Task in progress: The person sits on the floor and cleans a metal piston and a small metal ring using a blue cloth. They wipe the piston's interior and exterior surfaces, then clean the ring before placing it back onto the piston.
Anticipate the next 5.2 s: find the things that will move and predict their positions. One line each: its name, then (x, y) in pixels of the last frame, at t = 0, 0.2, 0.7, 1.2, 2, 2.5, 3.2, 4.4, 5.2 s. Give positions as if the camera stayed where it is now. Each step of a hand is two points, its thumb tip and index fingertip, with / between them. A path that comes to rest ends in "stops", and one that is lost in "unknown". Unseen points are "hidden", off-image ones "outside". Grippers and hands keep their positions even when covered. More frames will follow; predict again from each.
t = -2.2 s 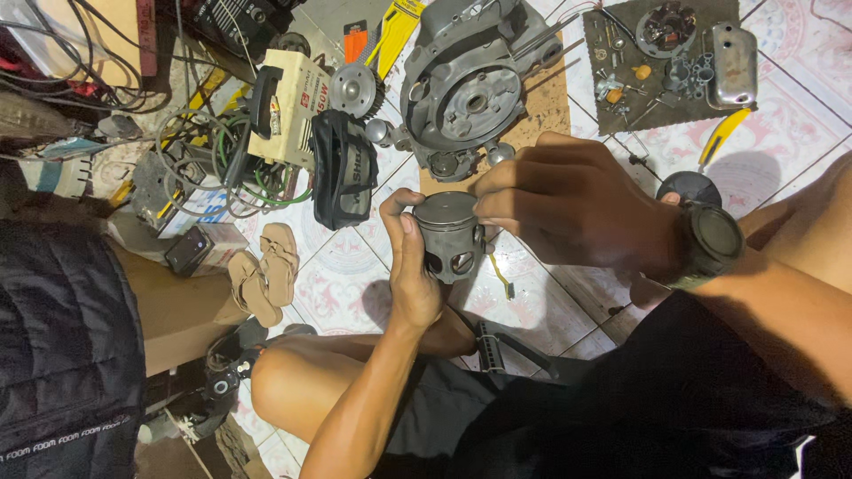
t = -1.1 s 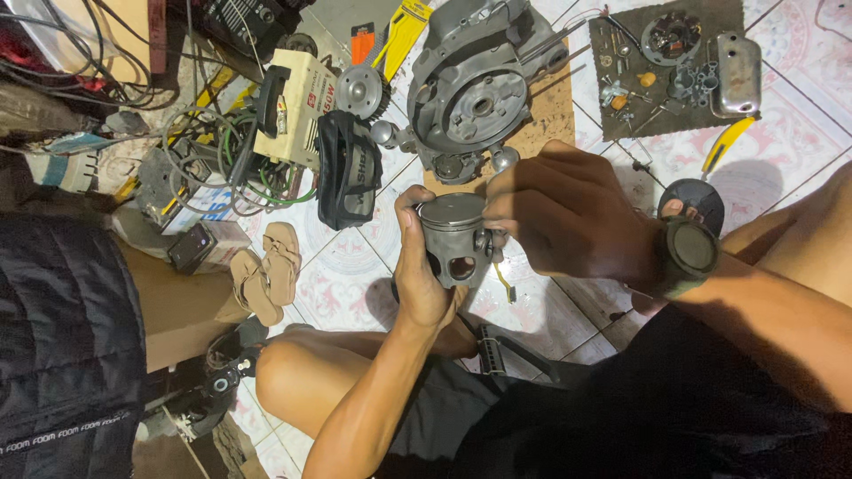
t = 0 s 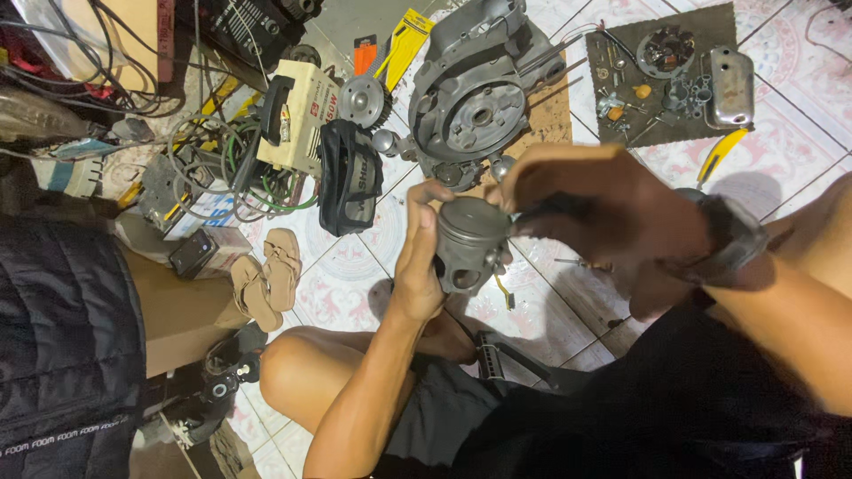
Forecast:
metal piston: (470, 243) (495, 258) (493, 267) (492, 238) (473, 248) (475, 260) (481, 278) (491, 264) (487, 232)
blue cloth: hidden (528, 215) (541, 231) (542, 219) hidden hidden (546, 259) (560, 246) (554, 219)
left hand: (431, 212)/(452, 208) (461, 218)/(485, 206) (477, 224)/(483, 233) (471, 228)/(504, 204) (504, 296)/(462, 215) (502, 303)/(474, 227) (506, 322)/(488, 248) (516, 304)/(493, 232) (496, 249)/(486, 187)
right hand: (510, 224)/(519, 221) (512, 240)/(483, 215) (507, 243)/(483, 229) (510, 201)/(507, 202) (513, 215)/(510, 224) (525, 227)/(519, 236) (520, 235)/(520, 246) (528, 279)/(520, 236) (523, 255)/(494, 185)

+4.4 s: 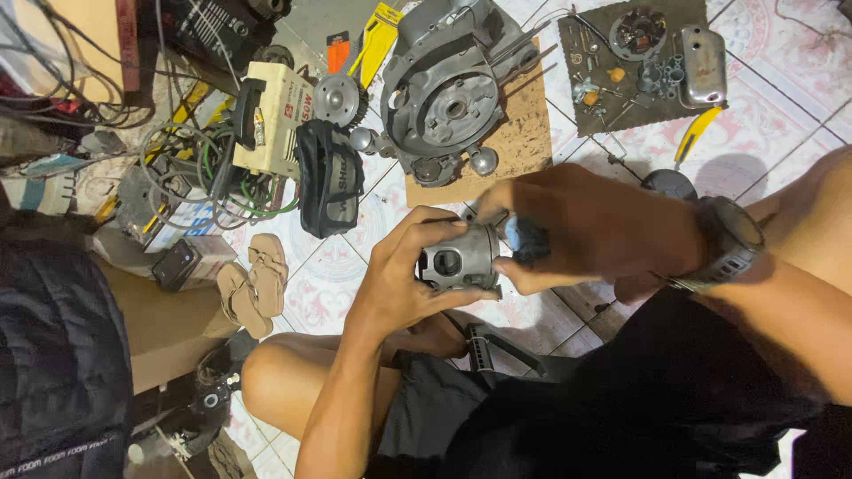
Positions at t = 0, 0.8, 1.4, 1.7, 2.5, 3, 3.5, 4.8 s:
metal piston: (459, 259) (454, 228) (425, 205) (423, 198) (421, 198) (422, 197) stops
blue cloth: (526, 238) (519, 210) (497, 216) (494, 209) (494, 202) (494, 201) stops
left hand: (488, 298)/(459, 227) (463, 244)/(451, 181) (451, 220)/(404, 173) (451, 216)/(395, 165) (455, 210)/(395, 174) (457, 209)/(397, 173) (459, 210)/(399, 171) (465, 211)/(404, 169)
right hand: (496, 273)/(486, 230) (490, 249)/(458, 180) (464, 207)/(456, 196) (454, 212)/(455, 191) (455, 203)/(459, 179) (456, 201)/(458, 182) (454, 199)/(455, 187) (457, 201)/(457, 192)

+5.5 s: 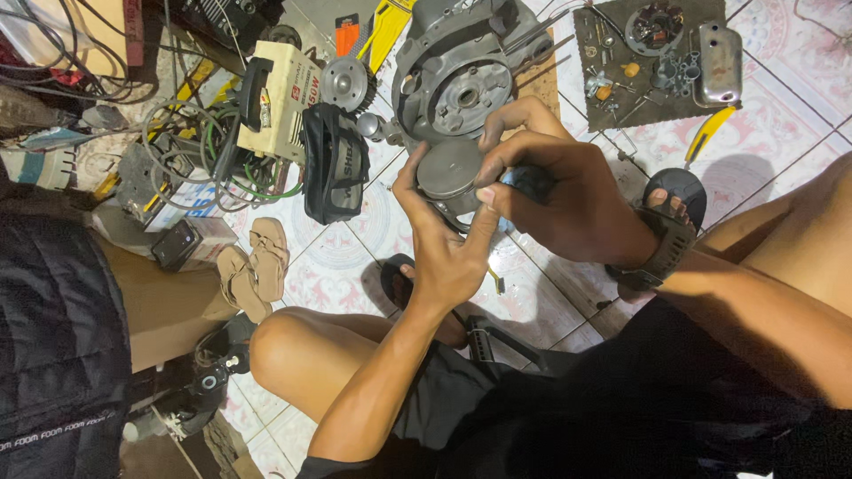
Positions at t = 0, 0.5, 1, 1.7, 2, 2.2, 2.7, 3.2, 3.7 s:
metal piston: (450, 180) (441, 169) (446, 163) (448, 161) (447, 159) (452, 163) (460, 188) (431, 175) (365, 189)
blue cloth: (524, 184) (517, 185) (521, 181) (521, 181) (523, 181) (529, 181) (542, 174) (580, 133) hidden
left hand: (490, 199)/(424, 147) (484, 185)/(395, 156) (489, 173)/(398, 155) (489, 171)/(400, 152) (492, 168)/(401, 147) (492, 184)/(413, 131) (454, 211)/(443, 141) (448, 201)/(421, 136) (365, 187)/(350, 153)
right hand: (482, 190)/(482, 183) (450, 230)/(485, 166) (457, 207)/(491, 160) (460, 207)/(495, 161) (461, 200)/(498, 155) (475, 203)/(517, 136) (505, 178)/(483, 132) (559, 93)/(549, 67) (522, 166)/(523, 159)

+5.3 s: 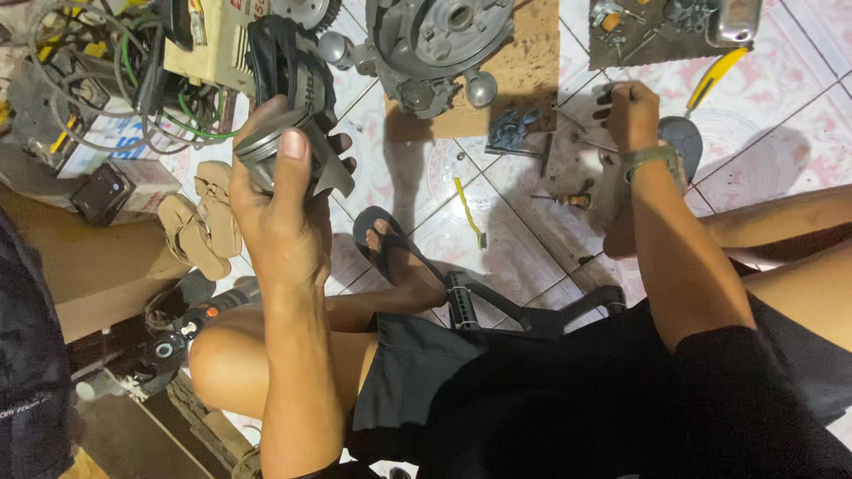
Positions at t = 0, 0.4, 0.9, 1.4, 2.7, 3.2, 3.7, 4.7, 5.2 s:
metal piston: (293, 157) (295, 153) (323, 141) (332, 131) (452, 179) (457, 177) (449, 178) (417, 163) (442, 158)
blue cloth: (513, 129) (513, 129) (513, 129) (513, 129) (513, 129) (513, 129) (513, 129) (559, 41) (568, 120)
thin metal piston ring: hidden hidden hidden hidden hidden (518, 115) (499, 119) (459, 104) (487, 93)
left hand: (289, 139)/(277, 105) (291, 136)/(286, 99) (345, 126)/(321, 94) (355, 121)/(318, 80) (458, 139)/(470, 157) (475, 151)/(482, 145) (466, 154)/(467, 153) (428, 139)/(433, 133) (445, 129)/(449, 120)
right hand: (619, 90)/(604, 98) (572, 78)/(565, 81) outside outside (565, 90)/(541, 70) (539, 84)/(522, 79) (513, 90)/(499, 82) (561, 41)/(572, 39) (555, 108)/(542, 35)

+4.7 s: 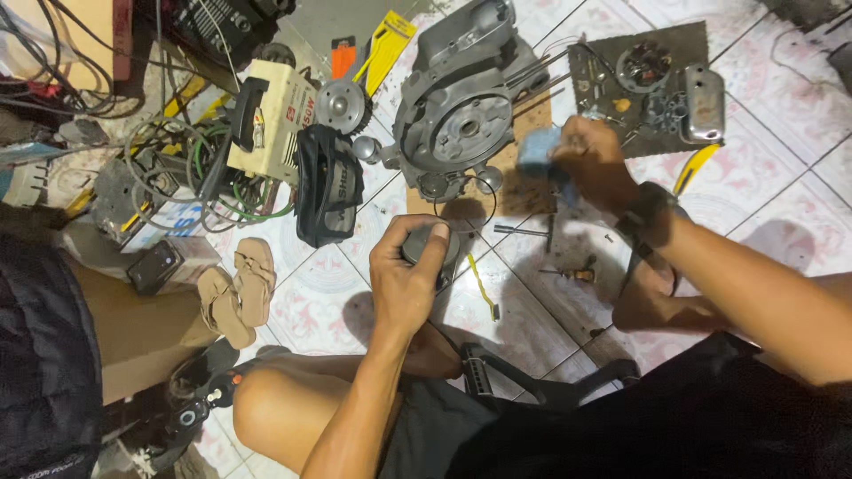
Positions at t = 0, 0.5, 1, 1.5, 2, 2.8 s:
metal piston: (431, 249) (451, 246) (464, 253) (455, 257) (467, 270) (454, 263)
blue cloth: (543, 154) (522, 213) (539, 211) (530, 214) (528, 220) (571, 187)
thin metal piston ring: (465, 205) (485, 199) (504, 203) (491, 199) (503, 214) (484, 205)
left hand: (440, 230)/(444, 226) (453, 225)/(456, 218) (469, 227)/(474, 220) (459, 225)/(468, 229) (475, 239)/(483, 244) (454, 231)/(465, 235)
right hand: (547, 150)/(556, 149) (534, 212)/(524, 160) (522, 221)/(525, 183) (534, 222)/(520, 175) (512, 226)/(506, 198) (559, 200)/(563, 151)

